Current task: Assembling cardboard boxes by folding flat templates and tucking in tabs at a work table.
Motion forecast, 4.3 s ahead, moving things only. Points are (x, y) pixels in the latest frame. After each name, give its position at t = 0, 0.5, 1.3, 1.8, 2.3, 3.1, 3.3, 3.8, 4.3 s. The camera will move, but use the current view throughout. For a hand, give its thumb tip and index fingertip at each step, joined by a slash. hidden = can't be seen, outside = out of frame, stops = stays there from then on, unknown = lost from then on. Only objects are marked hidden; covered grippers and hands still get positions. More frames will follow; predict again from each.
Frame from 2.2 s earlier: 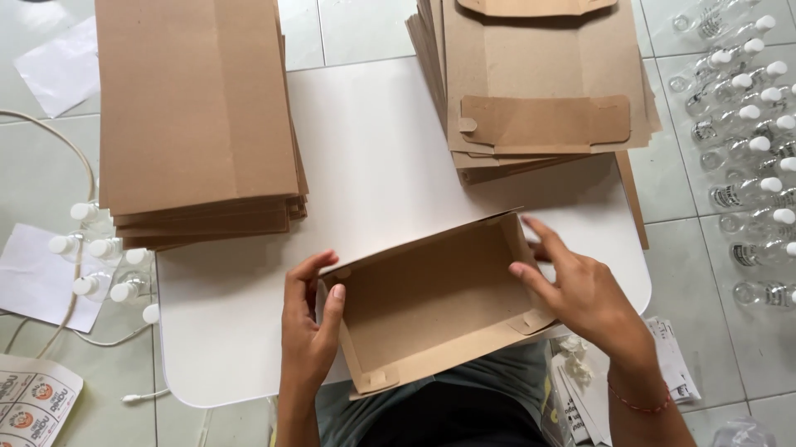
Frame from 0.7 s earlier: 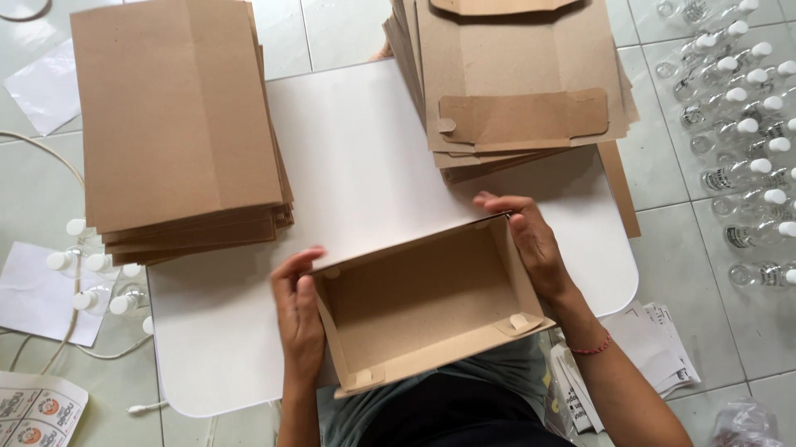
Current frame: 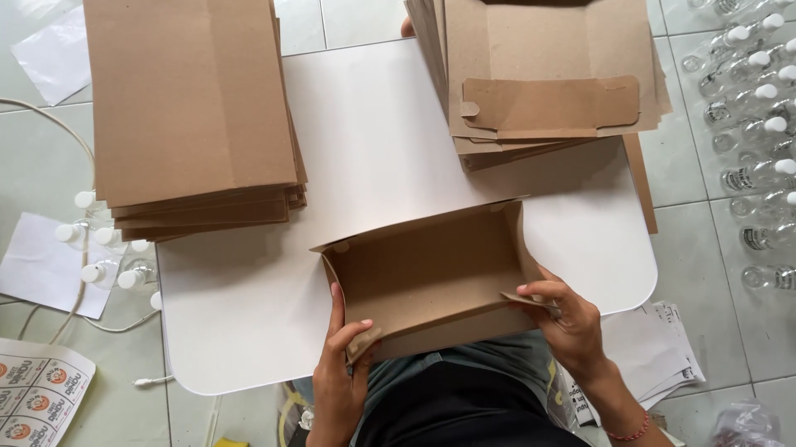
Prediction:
open brown cardboard tray: (429, 281) (423, 279) (422, 275) (423, 276) (422, 282) (419, 287) (428, 287) (434, 281) (573, 212)
left hand: (374, 345)/(371, 329) (361, 349)/(358, 323) (339, 303)/(318, 255) (325, 293)/(308, 246) (331, 294)/(311, 247) (330, 296)/(315, 250) (331, 298)/(314, 252) (285, 311)/(277, 265) (221, 225)/(207, 169)
right hand: (523, 303)/(527, 289) (524, 302)/(540, 260) (519, 257)/(517, 221) (526, 248)/(525, 213) (432, 237)/(415, 214) (430, 250)/(393, 218) (473, 236)/(459, 195) (531, 247)/(537, 181) (667, 195)/(702, 141)

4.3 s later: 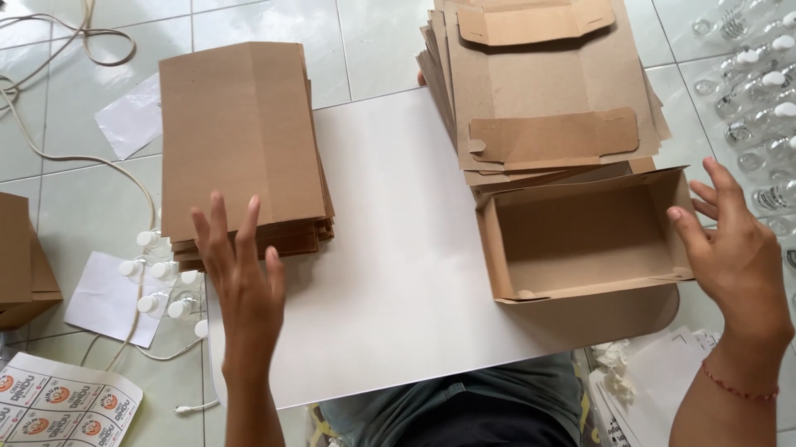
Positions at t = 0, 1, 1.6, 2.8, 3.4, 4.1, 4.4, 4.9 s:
open brown cardboard tray: (587, 233) (618, 219) stops
brown cardboard box sleeve: (240, 137) (407, 298) (392, 298) (400, 310) (406, 302) (391, 298) (400, 313) (385, 287)
left hand: (265, 250)/(257, 203) (301, 340)/(315, 320) (294, 339)/(276, 305) (359, 346)/(341, 331) (368, 332)/(377, 331) (271, 331)/(257, 293) (282, 347)/(252, 319) (298, 350)/(300, 348)
right hand: (677, 213)/(706, 162) (509, 252)/(502, 255) (478, 262)/(495, 177) (416, 310)/(413, 319) (394, 338)/(395, 323) (511, 361)/(500, 345) (517, 309)/(520, 226) (460, 294)/(457, 279)

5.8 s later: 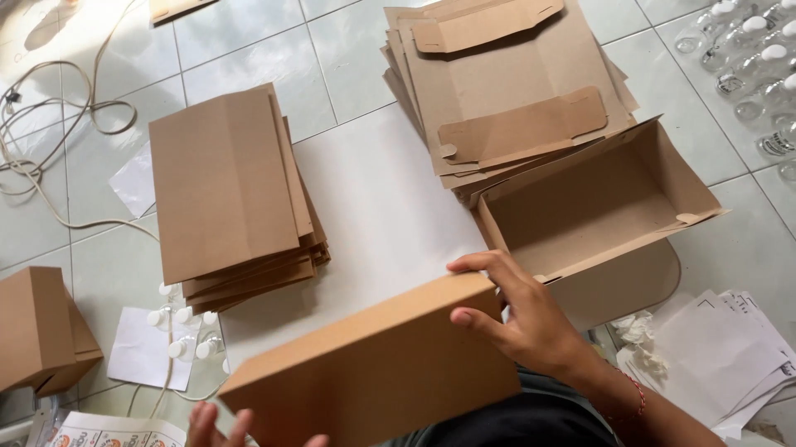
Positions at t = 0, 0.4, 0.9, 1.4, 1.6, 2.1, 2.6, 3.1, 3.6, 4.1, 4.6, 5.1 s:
open brown cardboard tray: (595, 205) (595, 205) (595, 205) (575, 241) (565, 247) (556, 269) (558, 258) (558, 260) (558, 263) (554, 262) (545, 263) (546, 262)
brown cardboard box sleeve: (371, 366) (373, 354) (347, 338) (363, 326) (363, 329) (357, 325) (359, 322) (359, 321) (360, 325) (359, 325) (381, 320) (407, 313)
left hand: (248, 415)/(247, 415) (439, 426)/(411, 306) (396, 380)/(388, 273) (412, 364)/(410, 263) (415, 365)/(404, 263) (413, 366)/(405, 263) (414, 361)/(404, 263) (413, 357)/(404, 262) (420, 371)/(415, 268) (419, 370)/(417, 268) (443, 360)/(442, 265) (471, 352)/(467, 260)
right hand: (454, 311)/(450, 271) (434, 301)/(430, 269) (497, 310)/(493, 259) (522, 324)/(503, 316) (509, 331)/(492, 319) (481, 342)/(474, 332) (458, 243)/(450, 237) (460, 235)/(448, 238) (456, 246)/(450, 233) (710, 217)/(645, 176) (670, 219)/(603, 188) (635, 228)/(579, 194)

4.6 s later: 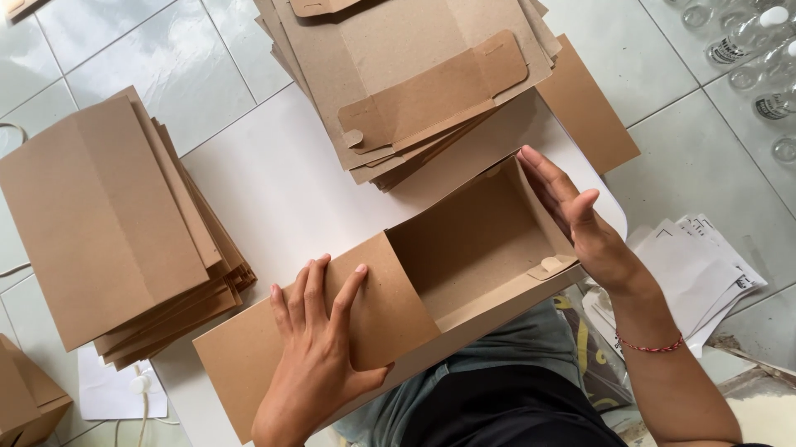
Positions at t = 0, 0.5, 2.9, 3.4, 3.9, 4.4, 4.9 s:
brown cardboard box sleeve: (316, 335) (342, 322) (672, 24) (599, 84) (598, 103) stops
cardboard tray template with tabs: (404, 43) (404, 43) (404, 43) (404, 43) (404, 43) (402, 51) (435, 262)
left hand: (387, 365)/(362, 271) (415, 352)/(388, 260) unknown
right hand: (589, 190)/(526, 150) (554, 205)/(501, 161) (748, 125)/(744, 118) (646, 115)/(663, 130) (685, 97)/(711, 77) (414, 171)/(395, 101) (372, 400)/(348, 323)

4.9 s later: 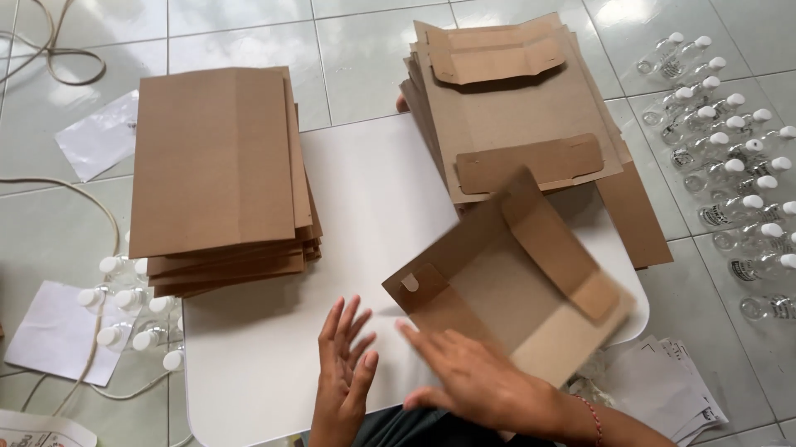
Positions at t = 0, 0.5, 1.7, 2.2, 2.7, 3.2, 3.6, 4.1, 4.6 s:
cardboard tray template with tabs: (510, 283) (449, 344) (446, 336) (449, 325) (436, 318) (437, 318) (430, 321) stops
left hand: (370, 354)/(344, 303) (430, 341)/(406, 295) (337, 371)/(320, 314) (357, 330)/(336, 296) (353, 289)/(349, 277) (370, 273)/(362, 271) (369, 270)/(364, 267) stops
right hand: (407, 399)/(404, 319) (442, 345)/(430, 305) (491, 277)/(490, 229) (399, 282)/(358, 262) (357, 279)/(365, 274) (367, 261)/(387, 270) (370, 261)/(392, 267) (372, 265)/(390, 269) (370, 258)/(379, 264)

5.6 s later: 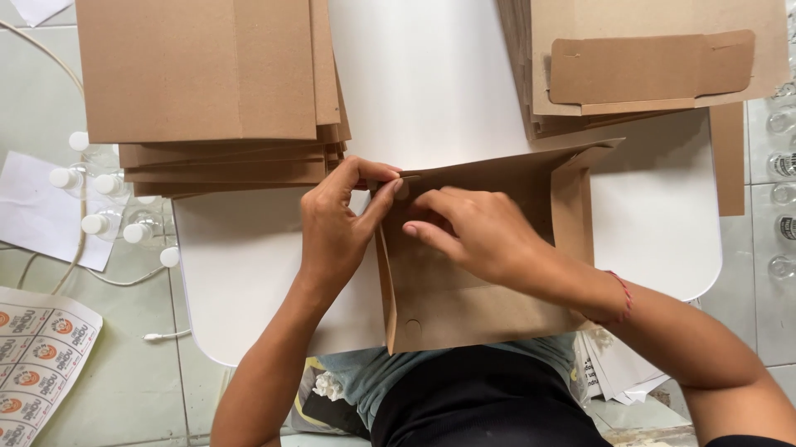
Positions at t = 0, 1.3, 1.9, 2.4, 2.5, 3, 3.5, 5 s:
cardboard tray template with tabs: (483, 255) (447, 253) (459, 253) (455, 254) (455, 254) (453, 254) (450, 256) (437, 260)
left hand: (398, 181)/(393, 183) (506, 283)/(523, 248) (512, 257)/(515, 203) (506, 258)/(516, 198) (505, 259)/(515, 198) (505, 260)/(514, 197) (506, 257)/(510, 200) (537, 266)/(542, 210)
right hand: (409, 222)/(417, 213) (502, 230)/(518, 182) (597, 215)/(586, 165) (571, 227)/(542, 200) (569, 231)/(539, 215) (551, 199)/(550, 151) (568, 192)/(541, 181) (537, 192)/(552, 206)

